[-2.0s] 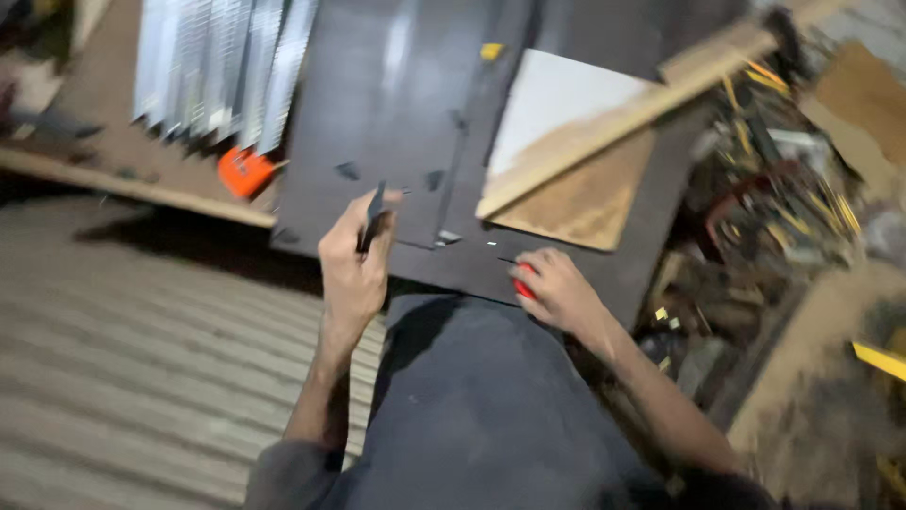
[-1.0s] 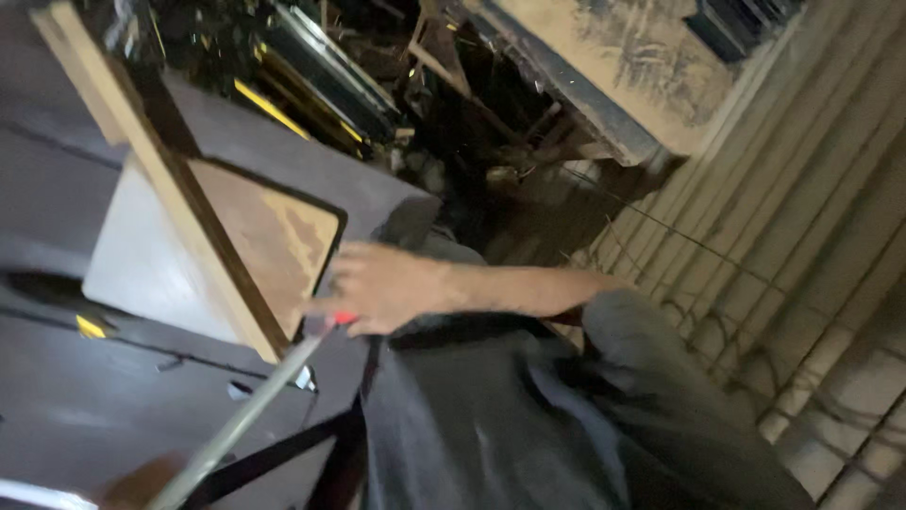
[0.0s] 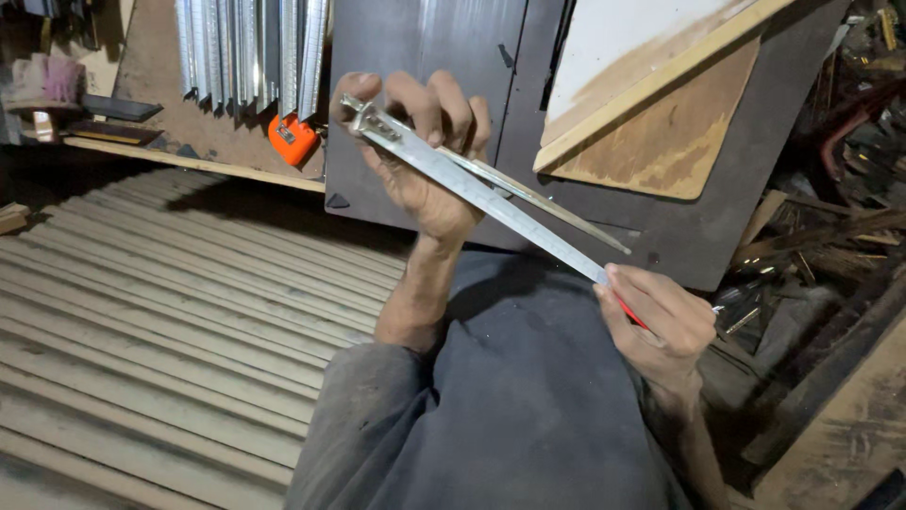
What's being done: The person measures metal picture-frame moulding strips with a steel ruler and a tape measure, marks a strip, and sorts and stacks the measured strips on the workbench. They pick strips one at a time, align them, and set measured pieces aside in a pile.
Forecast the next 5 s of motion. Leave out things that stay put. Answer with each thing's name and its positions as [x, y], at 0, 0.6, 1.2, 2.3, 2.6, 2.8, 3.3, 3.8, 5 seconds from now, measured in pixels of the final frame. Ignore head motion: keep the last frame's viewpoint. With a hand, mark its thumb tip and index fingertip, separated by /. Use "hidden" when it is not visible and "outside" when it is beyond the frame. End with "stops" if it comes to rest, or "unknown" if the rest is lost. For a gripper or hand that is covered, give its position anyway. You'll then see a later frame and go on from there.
silver moulding strip: [493, 176] [472, 191] [397, 177] [385, 179] [382, 179] [383, 180] [385, 182] [378, 186] [373, 183]
red tape measure: [633, 312] [629, 316] [787, 359] [759, 336] [755, 331] [753, 332] [750, 342] [752, 351] [745, 340]
left hand: [372, 153]/[384, 94] [345, 151]/[371, 145] [233, 106]/[260, 128] [222, 124]/[260, 115] [242, 135]/[266, 124] [262, 142]/[271, 129] [273, 140]/[271, 118] [267, 141]/[263, 119] [281, 145]/[265, 118]
right hand: [604, 280]/[614, 271] [607, 286]/[618, 275] [727, 309]/[745, 314] [706, 293]/[721, 302] [701, 291]/[716, 298] [698, 291]/[711, 299] [700, 296]/[710, 304] [705, 302]/[714, 309] [698, 292]/[708, 301]

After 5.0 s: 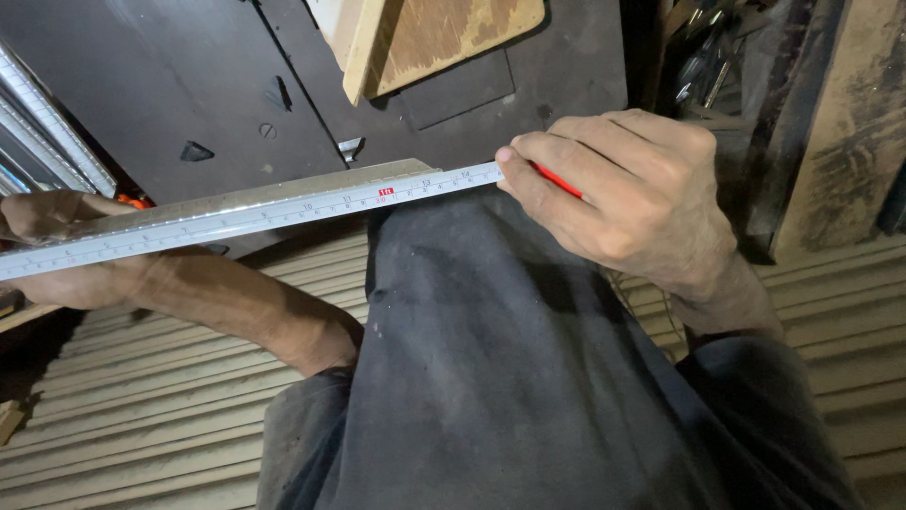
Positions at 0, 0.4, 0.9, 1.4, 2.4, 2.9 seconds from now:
silver moulding strip: [215, 203] [218, 201] [217, 224] [169, 293] [278, 104] outside
red tape measure: [558, 181] [559, 179] [517, 176] [379, 179] [264, 191] [233, 194]
left hand: [75, 233]/[53, 212] [63, 234]/[61, 220] [76, 257]/[91, 267] [68, 320]/[30, 331] [221, 142]/[215, 127] [347, 64]/[338, 59]
right hand: [496, 155]/[508, 159] [499, 155]/[512, 159] [462, 161]/[473, 162] [364, 184]/[329, 130] [370, 39]/[353, 32] [464, 233]/[467, 239]

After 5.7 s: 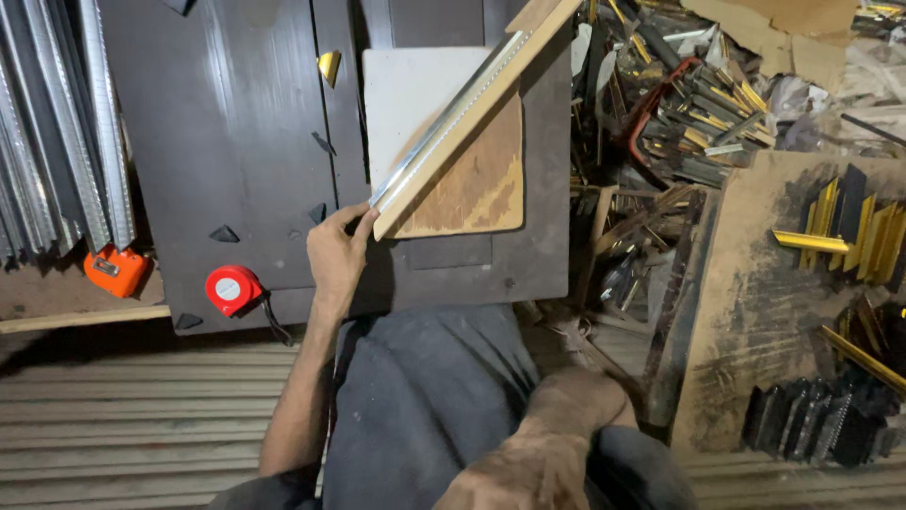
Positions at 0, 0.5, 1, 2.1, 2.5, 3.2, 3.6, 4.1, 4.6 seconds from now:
silver moulding strip: [446, 120] [447, 120] [447, 120] [451, 118] [410, 26] [410, 8] outside [440, 46] [448, 120]
wooden mitre sled with diagonal fence: [446, 144] [446, 144] [446, 144] [446, 143] [433, 29] [433, 10] outside [436, 69] [446, 142]
left hand: [375, 209]/[367, 203] [374, 214]/[367, 209] [375, 212]/[365, 205] [377, 215]/[372, 207] [294, 225]/[291, 216] [311, 225]/[307, 215] [309, 233]/[306, 225] [306, 265]/[302, 255] [359, 254]/[357, 241]

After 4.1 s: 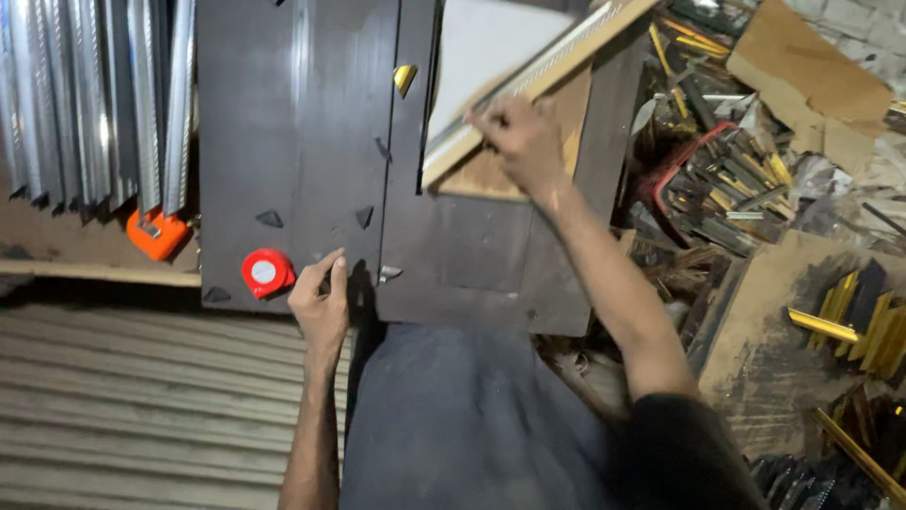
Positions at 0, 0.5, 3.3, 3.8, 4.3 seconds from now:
silver moulding strip: [515, 81] [509, 152] [499, 183] stops
wooden mitre sled with diagonal fence: [507, 102] [502, 172] [493, 202] stops
left hand: [340, 262]/[338, 251] [401, 264]/[402, 252] [503, 204]/[498, 172] stops
right hand: [482, 127]/[462, 114] [474, 197]/[461, 181] unknown

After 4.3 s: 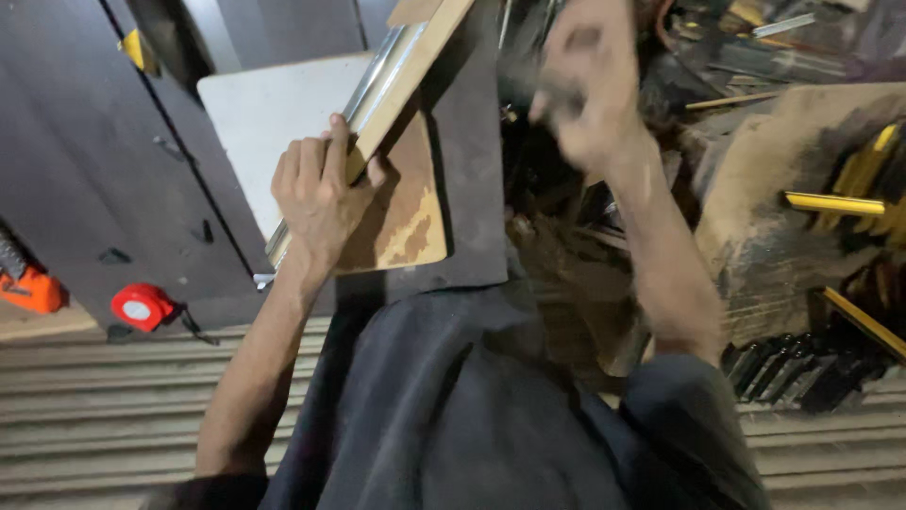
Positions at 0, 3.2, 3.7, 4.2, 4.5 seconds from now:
silver moulding strip: [344, 127] [235, 271] stops
black metal C-clamp: [552, 96] [406, 213] [406, 213] [429, 197] [478, 162]
left hand: [368, 153]/[337, 115] [346, 121]/[284, 88] unknown

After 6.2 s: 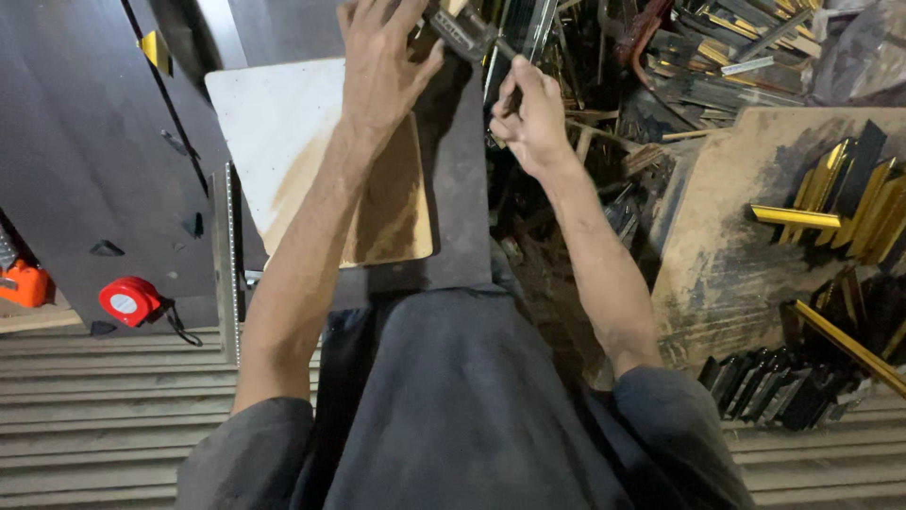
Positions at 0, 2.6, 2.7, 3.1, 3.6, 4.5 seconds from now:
black metal C-clamp: [464, 34] [466, 25] [466, 23] [475, 25] [496, 58] [498, 22]
right hand: [519, 44]/[500, 73] [527, 12]/[540, 79] [522, 27]/[522, 74] [531, 42]/[514, 30] [546, 47]/[521, 45] [576, 37]/[545, 46]

